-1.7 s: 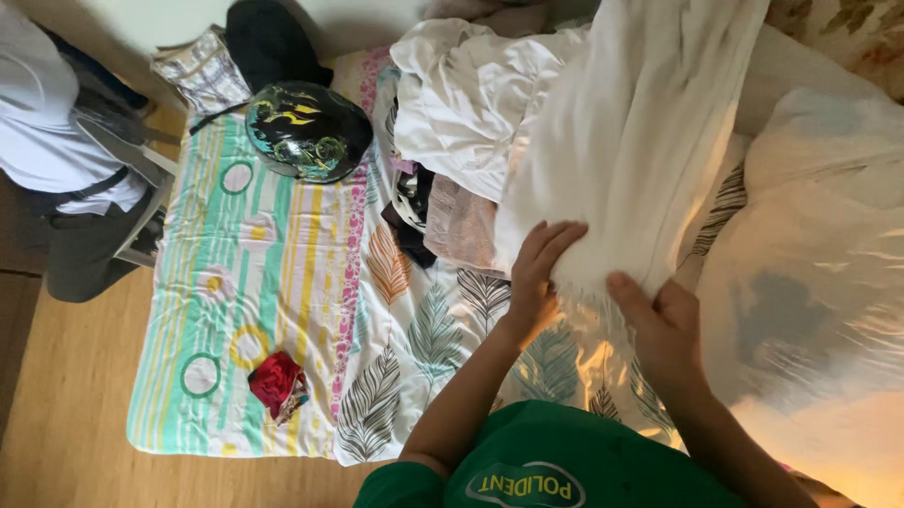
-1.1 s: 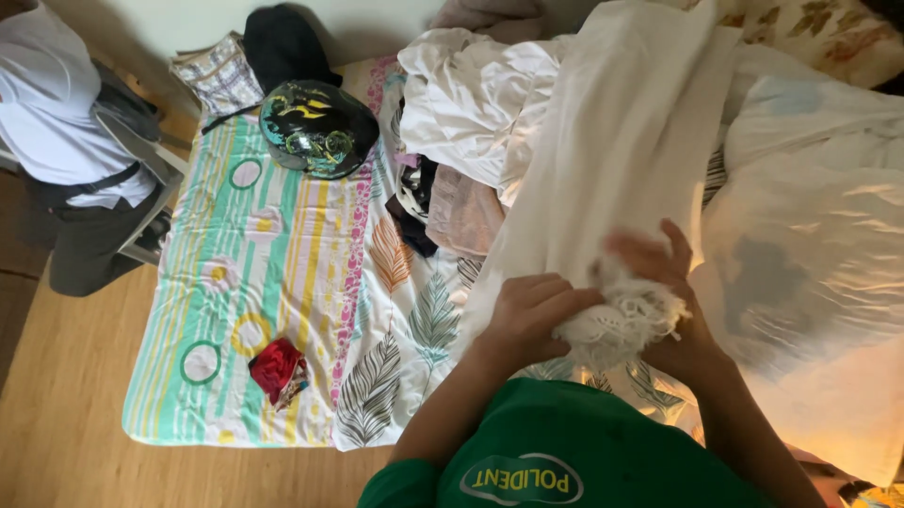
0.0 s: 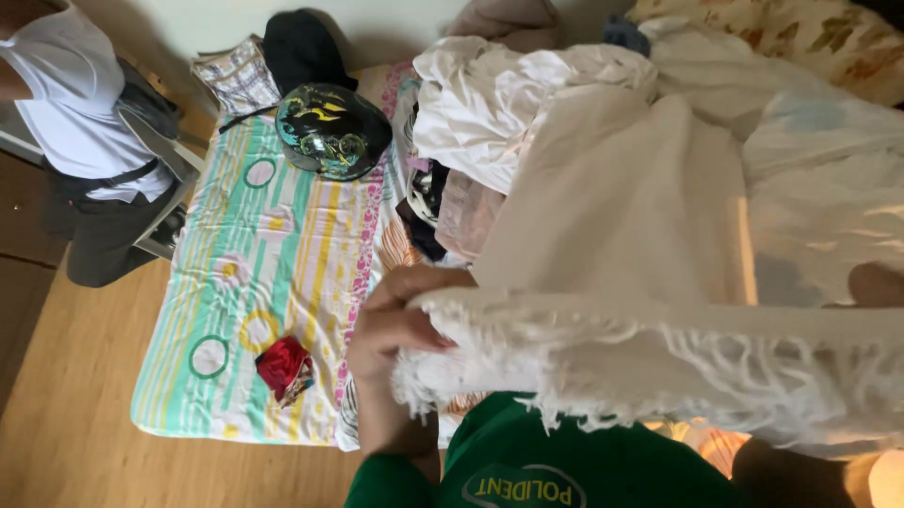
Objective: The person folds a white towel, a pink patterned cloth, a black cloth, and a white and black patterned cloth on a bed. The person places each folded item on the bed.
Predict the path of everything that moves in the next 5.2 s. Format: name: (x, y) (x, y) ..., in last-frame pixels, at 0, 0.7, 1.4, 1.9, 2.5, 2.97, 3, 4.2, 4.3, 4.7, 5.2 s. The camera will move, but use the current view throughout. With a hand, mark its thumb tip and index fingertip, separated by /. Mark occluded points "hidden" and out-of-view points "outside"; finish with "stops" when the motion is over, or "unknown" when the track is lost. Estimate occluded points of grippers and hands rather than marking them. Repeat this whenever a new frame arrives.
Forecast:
white fringed towel: (621, 275) (586, 282) (556, 261) (567, 298) (577, 257) (583, 326) (583, 320) (576, 275) (561, 279) (565, 302) (564, 292)
left hand: (429, 335)/(463, 293) (494, 304)/(502, 278) (459, 272)/(465, 271) (391, 253)/(409, 235) (379, 259)/(397, 213) (439, 283)/(453, 267) (425, 279)/(444, 254) (427, 289)/(426, 263) (430, 279)/(434, 271) (410, 280)/(409, 262) (440, 286)/(434, 267)
right hand: outside/(650, 493) (729, 221)/(696, 204) (638, 302)/(635, 276) (722, 265)/(699, 231) (720, 240)/(712, 222) (718, 272)/(694, 262) (743, 269)/(706, 248) (721, 270)/(717, 252) (698, 277)/(698, 268) (720, 277)/(723, 248) (712, 280)/(715, 259)

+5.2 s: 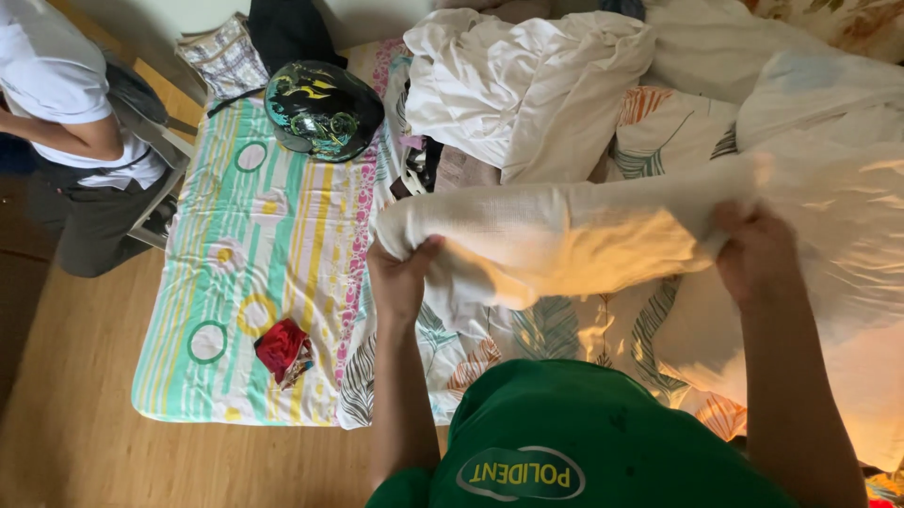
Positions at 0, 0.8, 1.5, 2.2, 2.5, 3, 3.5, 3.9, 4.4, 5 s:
white fringed towel: (565, 240) (555, 244) (559, 247) (541, 262) (526, 266) (518, 285) (573, 252) (512, 253) (506, 301) (514, 279)
left hand: (438, 242)/(430, 223) (390, 222)/(394, 218) (360, 229)/(352, 211) (364, 244)/(379, 237) (349, 246)/(368, 239) (355, 236)/(369, 229) (443, 183)/(456, 187) (345, 244)/(363, 241) (400, 321)/(409, 330) (488, 279)/(476, 257)
right hand: (720, 217)/(722, 195) (711, 224)/(727, 186) (724, 202)/(762, 171) (705, 220)/(731, 213) (688, 222)/(712, 207) (679, 265)/(710, 239) (711, 247)/(740, 240) (693, 294)/(683, 308) (584, 358)/(585, 352) (531, 292)/(550, 270)

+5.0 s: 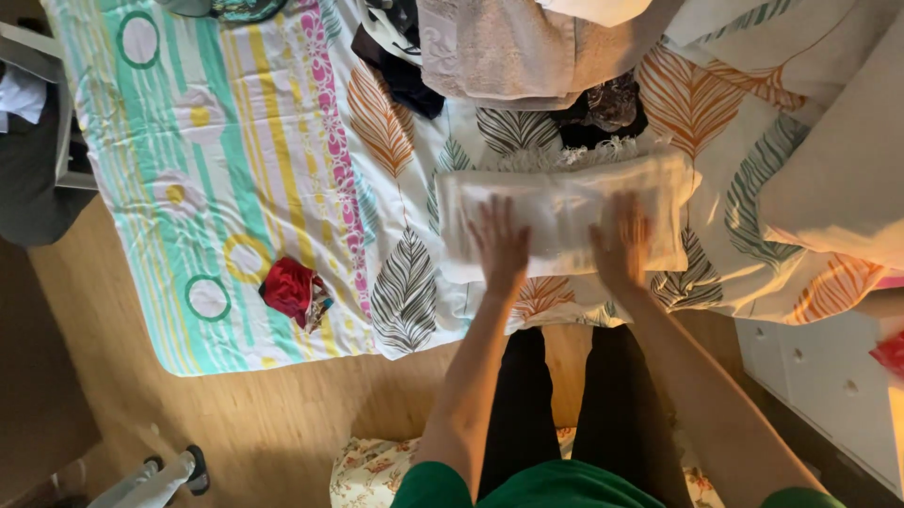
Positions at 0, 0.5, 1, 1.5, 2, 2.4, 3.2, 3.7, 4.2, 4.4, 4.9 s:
white fringed towel: (565, 216) (565, 230) (576, 234) (573, 231) (514, 225) (502, 232) (489, 238) (487, 236) (492, 235) (492, 237) (496, 246)
left hand: (529, 223)/(506, 195) (519, 244)/(506, 212) (549, 237)/(534, 205) (569, 242)/(555, 210) (433, 245)/(471, 232) (489, 246)/(445, 233) (481, 240)/(466, 213) (482, 239)/(459, 212) (486, 242)/(453, 217) (482, 240)/(453, 215) (473, 246)/(433, 235)
right hand: (592, 228)/(617, 192) (570, 238)/(568, 209) (655, 235)/(713, 219) (650, 251)/(658, 242) (503, 278)/(517, 235) (498, 277)/(497, 254) (489, 270)/(492, 236) (483, 202)/(483, 171) (499, 274)/(513, 234) (494, 268)/(518, 225) (506, 278)/(548, 256)

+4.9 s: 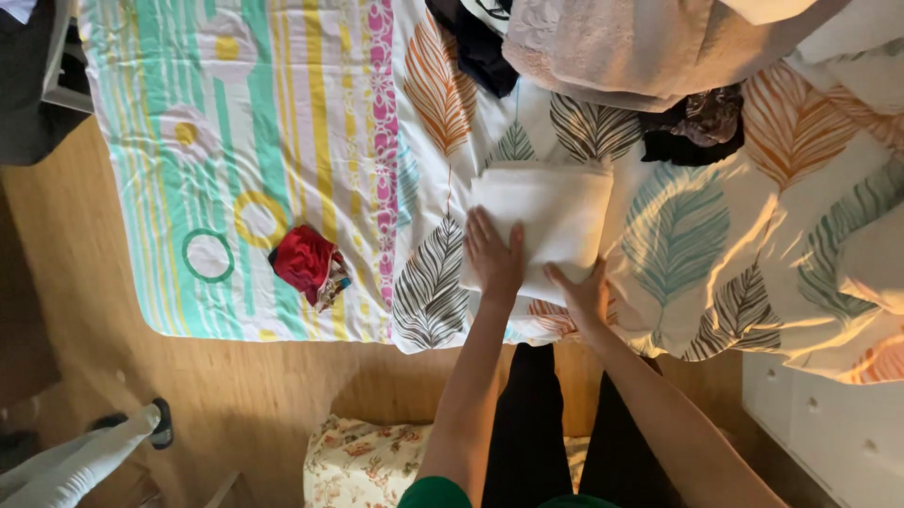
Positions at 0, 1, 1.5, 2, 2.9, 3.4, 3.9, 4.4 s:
white fringed towel: (540, 229) (369, 196) (380, 210) (334, 168) (338, 178) stops
pink and black patterned cloth: (695, 126) (695, 126) (695, 126) (695, 126) (695, 126) (695, 126) (695, 126) (731, 106)
left hand: (519, 226)/(475, 207) (378, 254)/(374, 253) (355, 253)/(333, 259) (305, 231)/(301, 226) (397, 248)/(359, 239) (464, 260)/(443, 233) (429, 320)/(400, 307) (697, 242)/(672, 206)
right hand: (549, 265)/(594, 248) (394, 240)/(422, 201) (391, 246)/(416, 203) (345, 218)/(358, 177) (446, 229)/(446, 193) (487, 338)/(476, 298) (651, 212)/(657, 196) (768, 131)/(778, 126)

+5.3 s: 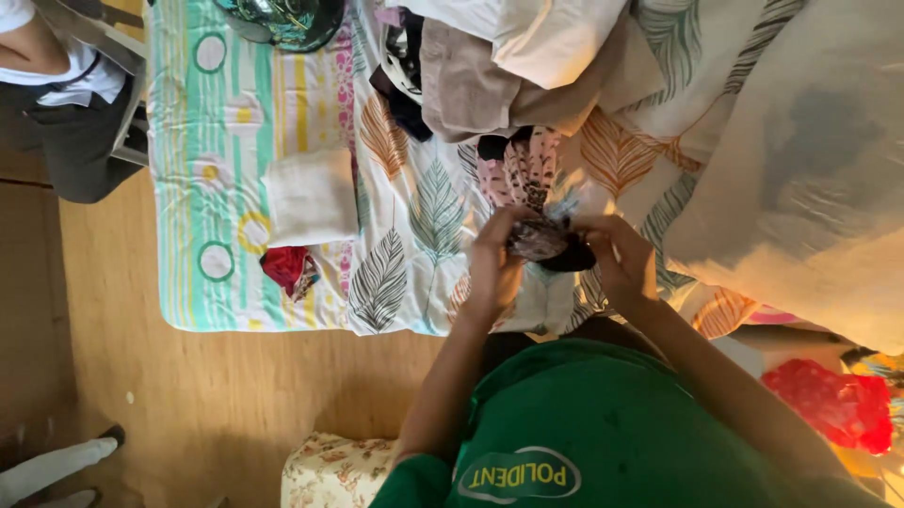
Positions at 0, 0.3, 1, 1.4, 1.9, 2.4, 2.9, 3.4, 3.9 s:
pink and black patterned cloth: (530, 205) (523, 231) (512, 234) (508, 227) (523, 231) (513, 228) (500, 242) (502, 218) (507, 226)
left hand: (514, 250)/(531, 215) (512, 279)/(531, 250) (484, 259)/(461, 202) (451, 223)/(447, 186) (486, 272)/(460, 213) (429, 226)/(438, 203) (448, 258)/(464, 218) (410, 213)/(415, 197) (406, 208)/(415, 192)
right hand: (592, 235)/(582, 224) (564, 242)/(547, 203) (493, 225)/(485, 209) (501, 272)/(506, 242) (489, 231)/(490, 183) (545, 218)/(539, 206) (483, 257)/(494, 212) (549, 214)/(545, 216) (545, 215)/(538, 216)

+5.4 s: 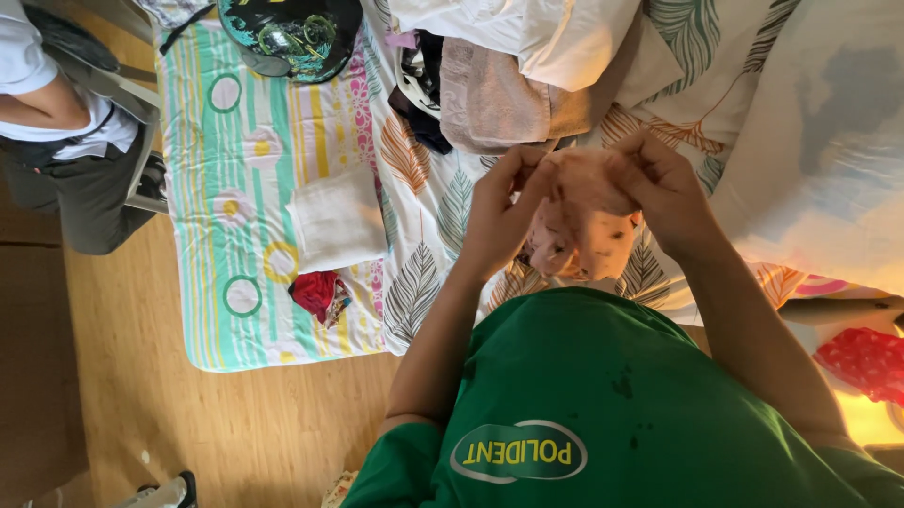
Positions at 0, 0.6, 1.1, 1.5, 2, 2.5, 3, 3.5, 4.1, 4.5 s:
pink and black patterned cloth: (582, 214) (532, 187) (572, 202) (508, 195) (544, 196) (569, 209) (563, 215) (579, 196) (583, 220) (501, 203)
left hand: (552, 172)/(557, 173) (438, 146)/(445, 151) (542, 185)/(547, 161) (448, 155)/(451, 136) (490, 191)/(480, 176) (555, 205)/(542, 186) (532, 211)/(518, 190) (494, 186)/(485, 170) (540, 190)/(548, 170) (433, 166)/(432, 163)
right hand: (614, 164)/(614, 169) (626, 160)/(613, 155) (589, 178)/(589, 159) (590, 203)/(583, 199) (592, 154)/(591, 158) (590, 160)/(585, 163) (606, 204)/(615, 184) (624, 171)/(618, 150) (597, 192)/(594, 173) (689, 127)/(684, 133)

